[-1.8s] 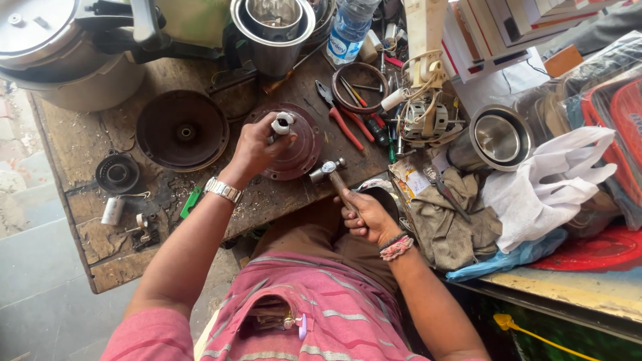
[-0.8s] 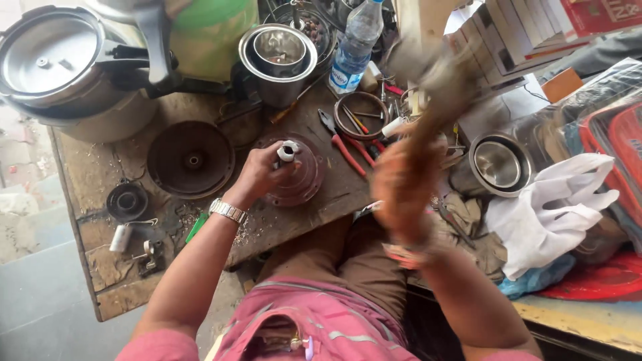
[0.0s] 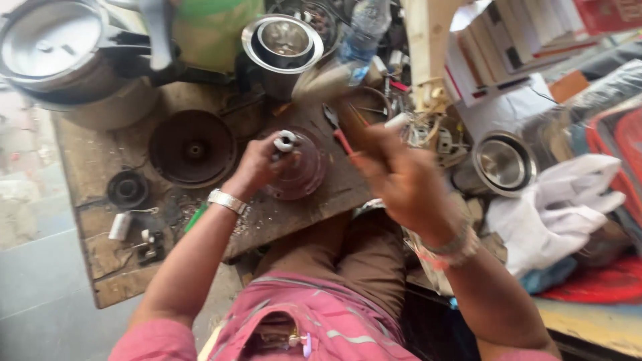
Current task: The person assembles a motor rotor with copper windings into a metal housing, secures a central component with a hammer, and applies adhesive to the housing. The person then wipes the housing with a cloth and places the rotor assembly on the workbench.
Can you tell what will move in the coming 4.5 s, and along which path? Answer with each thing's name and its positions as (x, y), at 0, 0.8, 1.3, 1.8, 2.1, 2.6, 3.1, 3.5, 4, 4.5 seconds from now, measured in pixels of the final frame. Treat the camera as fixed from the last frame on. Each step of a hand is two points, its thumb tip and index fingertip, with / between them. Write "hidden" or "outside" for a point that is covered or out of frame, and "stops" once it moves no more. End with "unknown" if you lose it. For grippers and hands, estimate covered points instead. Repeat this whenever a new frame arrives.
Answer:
ball-peen hammer with wooden handle: (347, 115) (368, 216) (379, 211) (378, 196) stops
short steel tube: (284, 143) (281, 135) (318, 150) (361, 168) stops
maroon motor assembly with copper windings: (294, 166) (294, 166) (294, 166) (294, 166) (294, 166) (298, 166) (317, 185) (320, 183) (304, 173) (319, 188)
left hand: (295, 158)/(293, 142) (297, 144)/(293, 132) (361, 156)/(366, 153) (270, 161)/(266, 148) (291, 181)/(257, 145) (298, 143)/(273, 129) (284, 151)/(310, 144) (291, 151)/(320, 161) (275, 148)/(304, 156) (293, 160)/(317, 166)
right hand: (368, 162)/(374, 149) (357, 219)/(361, 229) (344, 228)/(357, 217) (325, 237)/(326, 232) (326, 244)/(325, 236) (330, 261)/(326, 255) (310, 214)/(312, 168) (342, 165)/(314, 179) (322, 219)/(330, 187) (310, 216)/(327, 160)

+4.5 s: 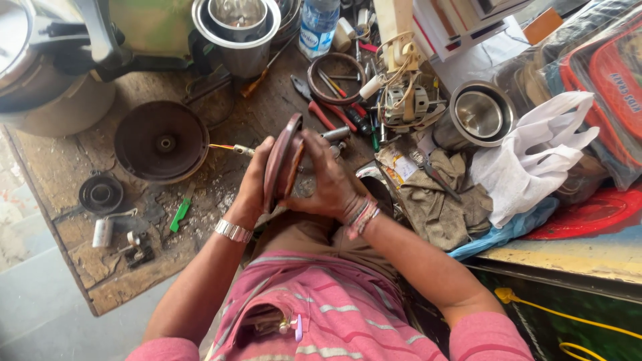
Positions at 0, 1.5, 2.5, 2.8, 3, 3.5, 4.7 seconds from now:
maroon motor assembly with copper windings: (285, 162) (274, 160) (267, 155) (275, 158) (274, 159) (284, 173) (274, 161)
left hand: (266, 139)/(293, 142) (257, 137)/(284, 142) (240, 142)/(266, 140) (256, 136)/(283, 143) (258, 133)/(285, 139) (268, 143)/(281, 142) (258, 134)/(282, 140)
right hand: (290, 194)/(300, 134) (281, 200)/(282, 142) (307, 164)/(305, 185) (283, 203)/(294, 125) (279, 202)/(286, 132) (294, 158)/(287, 143) (277, 201)/(287, 140)

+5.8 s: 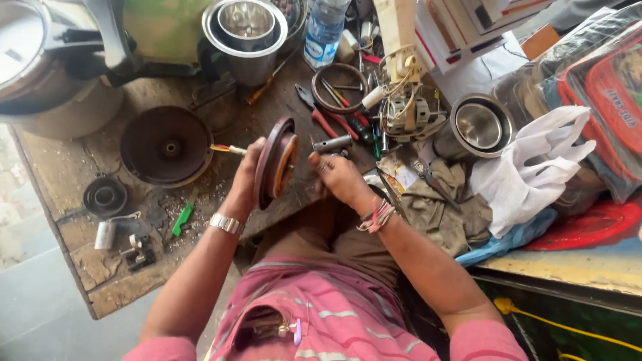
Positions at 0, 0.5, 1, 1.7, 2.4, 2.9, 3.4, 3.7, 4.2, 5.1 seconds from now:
maroon motor assembly with copper windings: (276, 162) (278, 162) (287, 164) (273, 158) (275, 157) (272, 160) (270, 161) (269, 148) (276, 126) (279, 123)
left hand: (258, 140)/(280, 147) (260, 138)/(285, 145) (271, 141)/(288, 151) (256, 134)/(280, 143) (258, 135)/(281, 146) (257, 137)/(281, 149) (242, 141)/(269, 155) (223, 134)/(255, 159) (247, 122)/(236, 121) (190, 164)/(187, 166)
right hand: (310, 163)/(311, 174) (280, 201)/(289, 140) (308, 163)/(297, 146) (307, 194)/(298, 243) (315, 212)/(312, 217) (297, 170)/(296, 145) (293, 126)/(280, 122) (306, 118)/(294, 112) (316, 115)/(313, 108) (310, 221)/(307, 208)

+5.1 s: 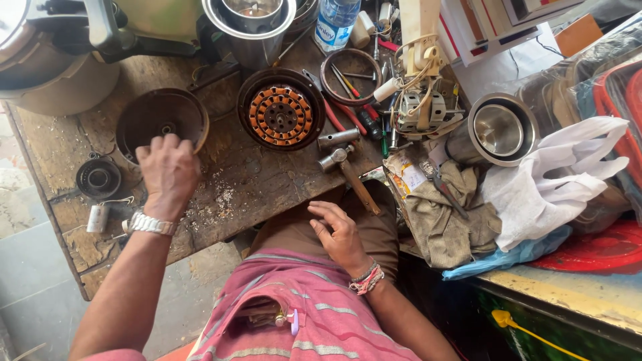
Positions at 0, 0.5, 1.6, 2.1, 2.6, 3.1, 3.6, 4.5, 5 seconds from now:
round brown housing cover with gold rim: (162, 127) (265, 199) (281, 191) (312, 216) (292, 197) (282, 191) (265, 191) (268, 191) (271, 193)
left hand: (187, 152)/(184, 153) (263, 236)/(268, 225) (267, 222)/(284, 193) (281, 245)/(314, 202) (270, 219)/(298, 195) (256, 212)/(287, 185) (240, 208)/(269, 188) (237, 209)/(273, 184) (242, 215)/(275, 188)
right hand: (312, 222)/(309, 208) (332, 206)/(329, 198) (305, 226)/(315, 193) (314, 209)/(307, 147) (299, 204)/(301, 185) (335, 188)/(317, 167) (319, 199)/(299, 158) (294, 204)/(281, 150) (295, 196)/(277, 151)

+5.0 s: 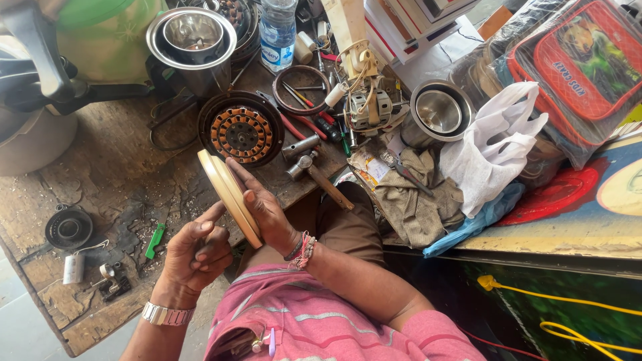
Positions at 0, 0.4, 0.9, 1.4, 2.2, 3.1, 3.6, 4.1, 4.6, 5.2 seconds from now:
round brown housing cover with gold rim: (230, 199) (230, 202) (245, 214) (226, 220) (216, 214) (217, 208) stops
small beige squeeze bottle with red nozzle: (302, 50) (302, 50) (302, 50) (302, 50) (302, 50) (302, 50) (301, 41) (324, 78) (260, 204) (249, 209)
left hand: (206, 224)/(237, 198) (211, 228)/(235, 200) (223, 227)/(219, 210) (191, 219)/(192, 212) (182, 212)/(179, 203) (233, 229)/(215, 198) (234, 231)/(210, 194) (228, 225)/(205, 198) (241, 246)/(211, 210) (244, 249)/(216, 211)
right hand: (250, 194)/(231, 161) (251, 199)/(230, 167) (288, 186)/(241, 191) (269, 200)/(251, 207) (320, 181)/(326, 183) (301, 78)/(309, 62) (297, 50)/(309, 40) (327, 102)/(335, 89) (259, 214)/(269, 194) (249, 218)/(255, 198)

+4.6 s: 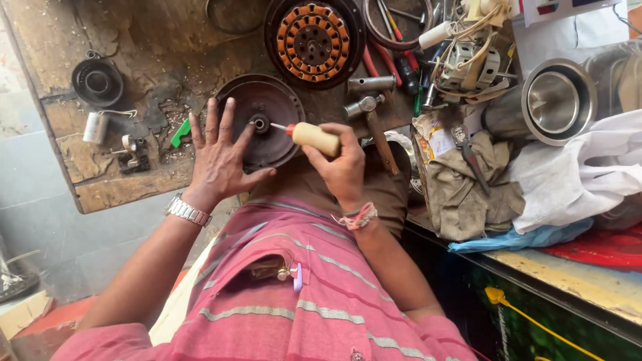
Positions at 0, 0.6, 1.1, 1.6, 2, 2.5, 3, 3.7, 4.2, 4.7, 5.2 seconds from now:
small beige squeeze bottle with red nozzle: (314, 137) (301, 138) (300, 138) (299, 138) (317, 134) (306, 135) (302, 136) (320, 127) outside outside outside
right hand: (306, 146)/(325, 128) (294, 146)/(309, 127) (293, 146)/(306, 128) (292, 146)/(305, 127) (306, 139)/(326, 123) (297, 142)/(314, 124) (292, 142)/(310, 125) (315, 133)/(331, 123) outside (381, 18)/outside (349, 156)/(357, 141)

